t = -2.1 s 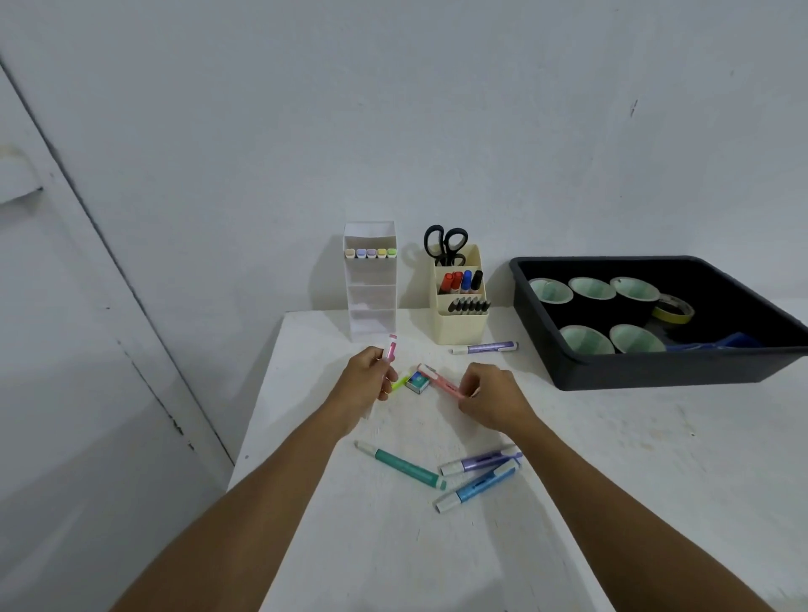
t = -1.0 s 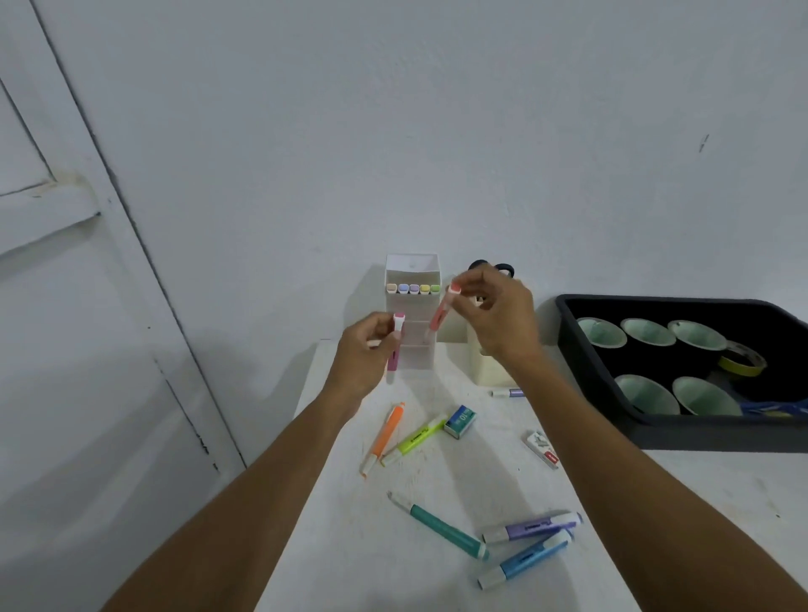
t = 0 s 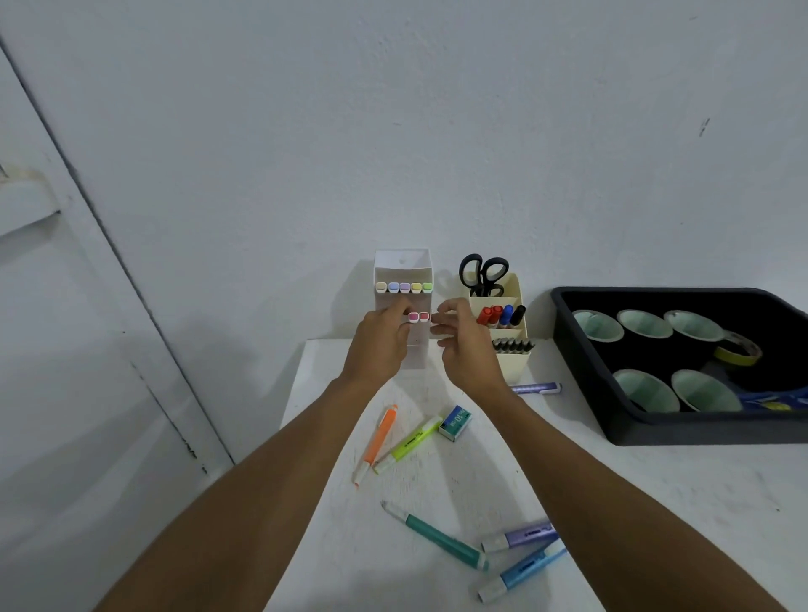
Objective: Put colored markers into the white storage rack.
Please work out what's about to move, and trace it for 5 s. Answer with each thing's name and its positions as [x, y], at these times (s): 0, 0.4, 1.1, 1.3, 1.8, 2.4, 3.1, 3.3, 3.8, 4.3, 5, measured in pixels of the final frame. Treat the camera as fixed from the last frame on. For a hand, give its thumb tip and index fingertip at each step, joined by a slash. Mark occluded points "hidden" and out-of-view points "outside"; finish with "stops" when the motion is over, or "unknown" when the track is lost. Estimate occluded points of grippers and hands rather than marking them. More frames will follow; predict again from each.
purple marker: [533, 389] [533, 389] [524, 403] [544, 431] [592, 491] [555, 455] [431, 346] [413, 306] [406, 314] stops
purple marker: [525, 535] [525, 535] [525, 535] [525, 535] [521, 491] [473, 418] [383, 352] [377, 324] [369, 311] [383, 306] [396, 317]
left hand: [408, 323]/[411, 305] [407, 344]/[411, 305] [451, 424]/[455, 415] [511, 479]/[503, 468] [535, 518]/[520, 485] [468, 427]/[482, 428] [376, 346]/[386, 325] [370, 323]/[376, 305] [369, 319]/[370, 300] [385, 314]/[382, 290] [387, 341]/[393, 304]
right hand: [452, 346]/[437, 311] [458, 372]/[440, 347] [548, 407]/[538, 398] [555, 416]/[555, 404] [602, 486]/[604, 471] [572, 439]/[575, 430] [447, 333]/[449, 320] [423, 304]/[420, 294] [408, 316]/[404, 308] [447, 319]/[423, 304] [443, 338]/[428, 303]

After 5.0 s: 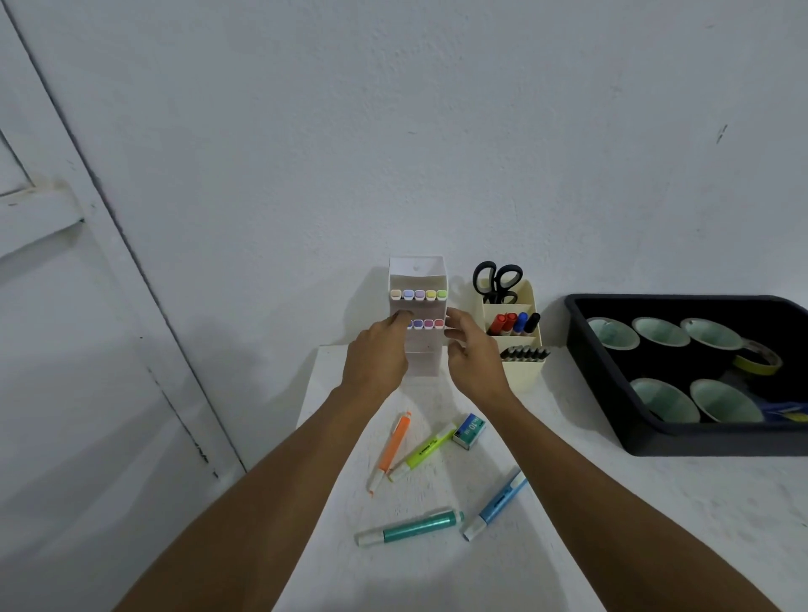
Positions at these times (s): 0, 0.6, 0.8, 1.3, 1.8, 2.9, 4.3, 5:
teal green marker: [409, 529] [409, 529] [409, 529] [431, 500] [424, 486] [396, 395] [426, 350] [426, 350]
blue marker: [496, 505] [496, 505] [496, 505] [483, 498] [481, 494] [450, 345] [437, 351] [436, 350]
left hand: [401, 348]/[408, 311] [403, 363]/[410, 304] [422, 406]/[419, 373] [453, 503]/[449, 461] [437, 483]/[433, 459] [399, 380]/[401, 367] [425, 370]/[427, 340] [427, 453]/[416, 417]
right hand: [458, 346]/[443, 310] [466, 377]/[448, 335] [495, 417]/[473, 399] [481, 480]/[492, 445] [479, 476]/[499, 444] [457, 350]/[454, 334] [464, 376]/[440, 340] [512, 456]/[523, 419]

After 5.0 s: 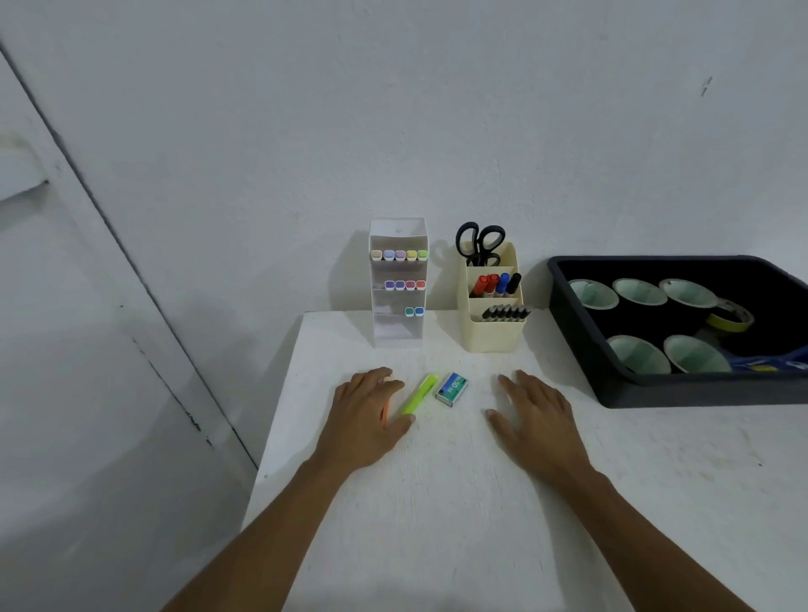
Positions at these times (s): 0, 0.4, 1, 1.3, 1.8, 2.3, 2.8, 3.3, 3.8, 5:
neon yellow marker: [418, 397] [418, 397] [415, 405] [419, 390] [421, 379] [414, 380] [404, 300] [395, 311] stops
orange marker: [385, 413] [385, 413] [377, 395] [375, 393] [369, 385] [379, 382] [372, 370] [372, 372] [370, 368] [390, 310]
left hand: [411, 408]/[400, 376] [395, 390]/[384, 363] [384, 386]/[372, 362] [392, 386]/[387, 368] [370, 357]/[384, 348] [377, 352]/[380, 342] [368, 341]/[372, 337] [368, 342]/[371, 338] [365, 339]/[369, 334] [400, 335]/[396, 295]
right hand: [492, 410]/[504, 376] [438, 410]/[448, 379] [408, 386]/[434, 364] [412, 370]/[427, 348] [426, 343]/[419, 331] [419, 343]/[414, 338] [411, 293]/[411, 279] [392, 315]/[390, 301] [411, 320]/[397, 301] [426, 328]/[430, 287]

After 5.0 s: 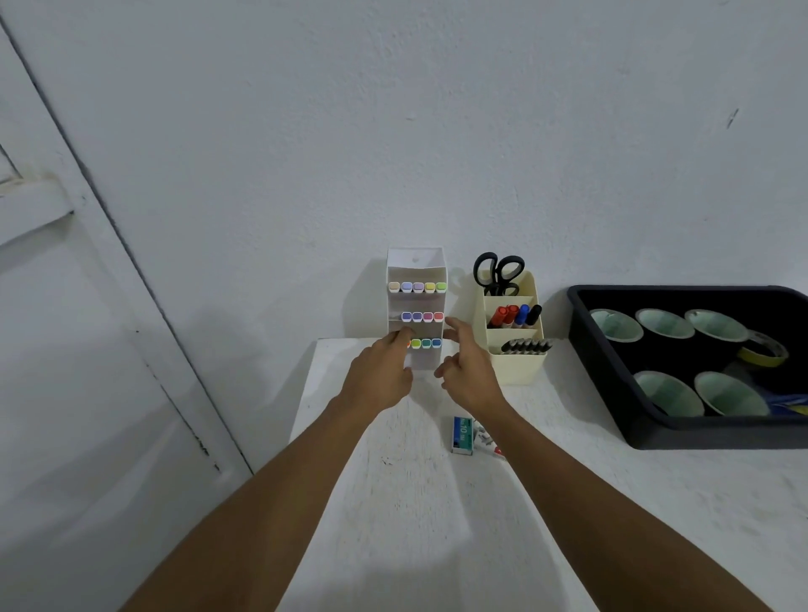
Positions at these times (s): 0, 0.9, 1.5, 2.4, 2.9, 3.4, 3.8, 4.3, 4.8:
blue-green eraser: [462, 434] [462, 434] [413, 431] [406, 380] [401, 355] [399, 354] [399, 355] [392, 354] [392, 354]
white and red eraser: [489, 442] [489, 442] [469, 438] [440, 412] [441, 405] [443, 404] [439, 404] [422, 379] [416, 360]
left hand: [416, 367]/[412, 326] [431, 428]/[428, 385] [417, 438]/[414, 407] [410, 392]/[401, 357] [411, 390]/[405, 350] [411, 390]/[403, 354] [407, 398]/[400, 366] [400, 393]/[392, 370] [397, 392]/[391, 369]
right hand: [443, 362]/[447, 319] [493, 422]/[478, 397] [459, 458]/[460, 430] [432, 423]/[437, 399] [439, 420]/[440, 397] [443, 417]/[444, 398] [443, 416]/[443, 397] [423, 392]/[425, 369] [425, 389]/[424, 352]

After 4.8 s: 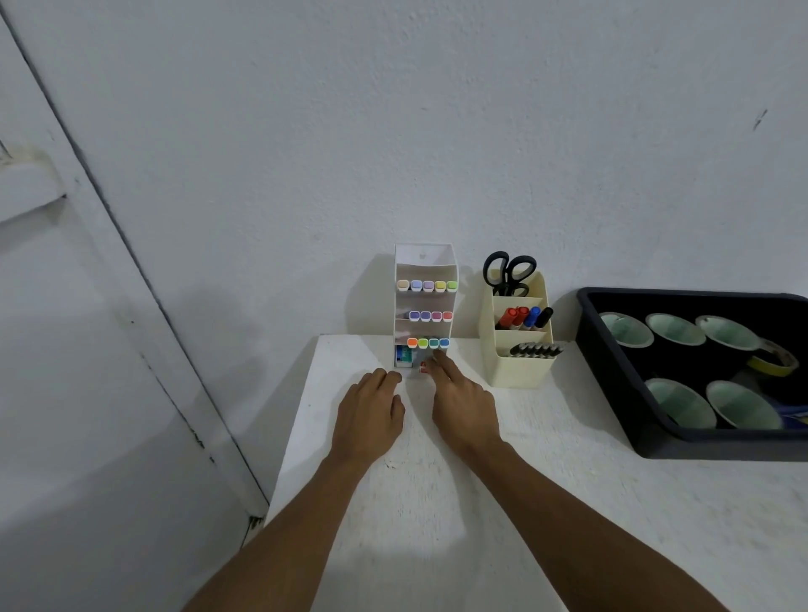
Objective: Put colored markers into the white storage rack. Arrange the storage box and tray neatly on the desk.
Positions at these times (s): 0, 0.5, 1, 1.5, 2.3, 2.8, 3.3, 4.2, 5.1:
white and red eraser: [425, 363] [426, 358] [428, 357] [384, 362] stops
white storage rack: [425, 309] [425, 309] [425, 309] [407, 313] [370, 313] stops
cream stationery storage box: [518, 329] [518, 329] [518, 329] [518, 329] [518, 329] [518, 329] [518, 329] [462, 337] [460, 338]
left hand: [401, 392]/[395, 368] [399, 390]/[392, 365] [397, 391]/[389, 369] [385, 393]/[372, 347] [351, 395]/[336, 350] [354, 398]/[338, 351] [439, 415]/[442, 387] [449, 402]/[441, 353] [452, 412]/[437, 352]
right hand: [430, 390]/[430, 352] [424, 391]/[430, 351] [425, 395]/[429, 359] [407, 397]/[429, 354] [379, 397]/[401, 353] [378, 397]/[400, 353] [527, 403]/[533, 387] [463, 402]/[484, 356] [472, 403]/[491, 360]

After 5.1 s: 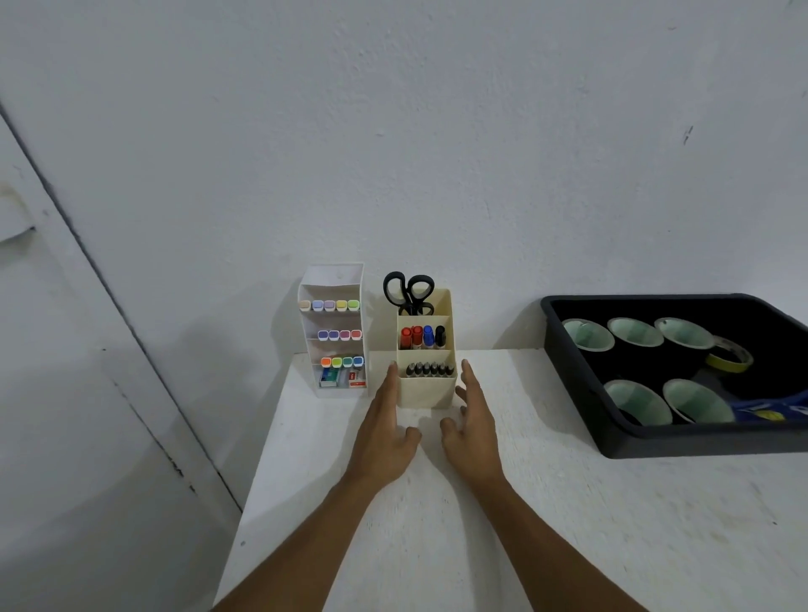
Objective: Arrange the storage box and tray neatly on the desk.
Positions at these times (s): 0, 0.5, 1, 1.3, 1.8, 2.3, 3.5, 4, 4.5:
black plastic tray: [684, 372] [684, 372] [684, 372] [684, 372] [684, 372] [684, 372] [634, 389] [569, 462] [541, 440]
left hand: [421, 424]/[402, 364] [405, 394]/[400, 332] [404, 398]/[402, 346] [406, 406]/[400, 351] [407, 416]/[395, 354] [403, 423]/[385, 373] [694, 433]/[584, 424] [554, 420]/[533, 382] [540, 443]/[502, 398]
right hand: [441, 413]/[457, 370] [460, 398]/[453, 344] [455, 399]/[456, 348] [452, 406]/[454, 355] [454, 410]/[454, 353] [460, 414]/[465, 368] [800, 483]/[747, 468] [762, 458]/[746, 395] [758, 465]/[729, 416]

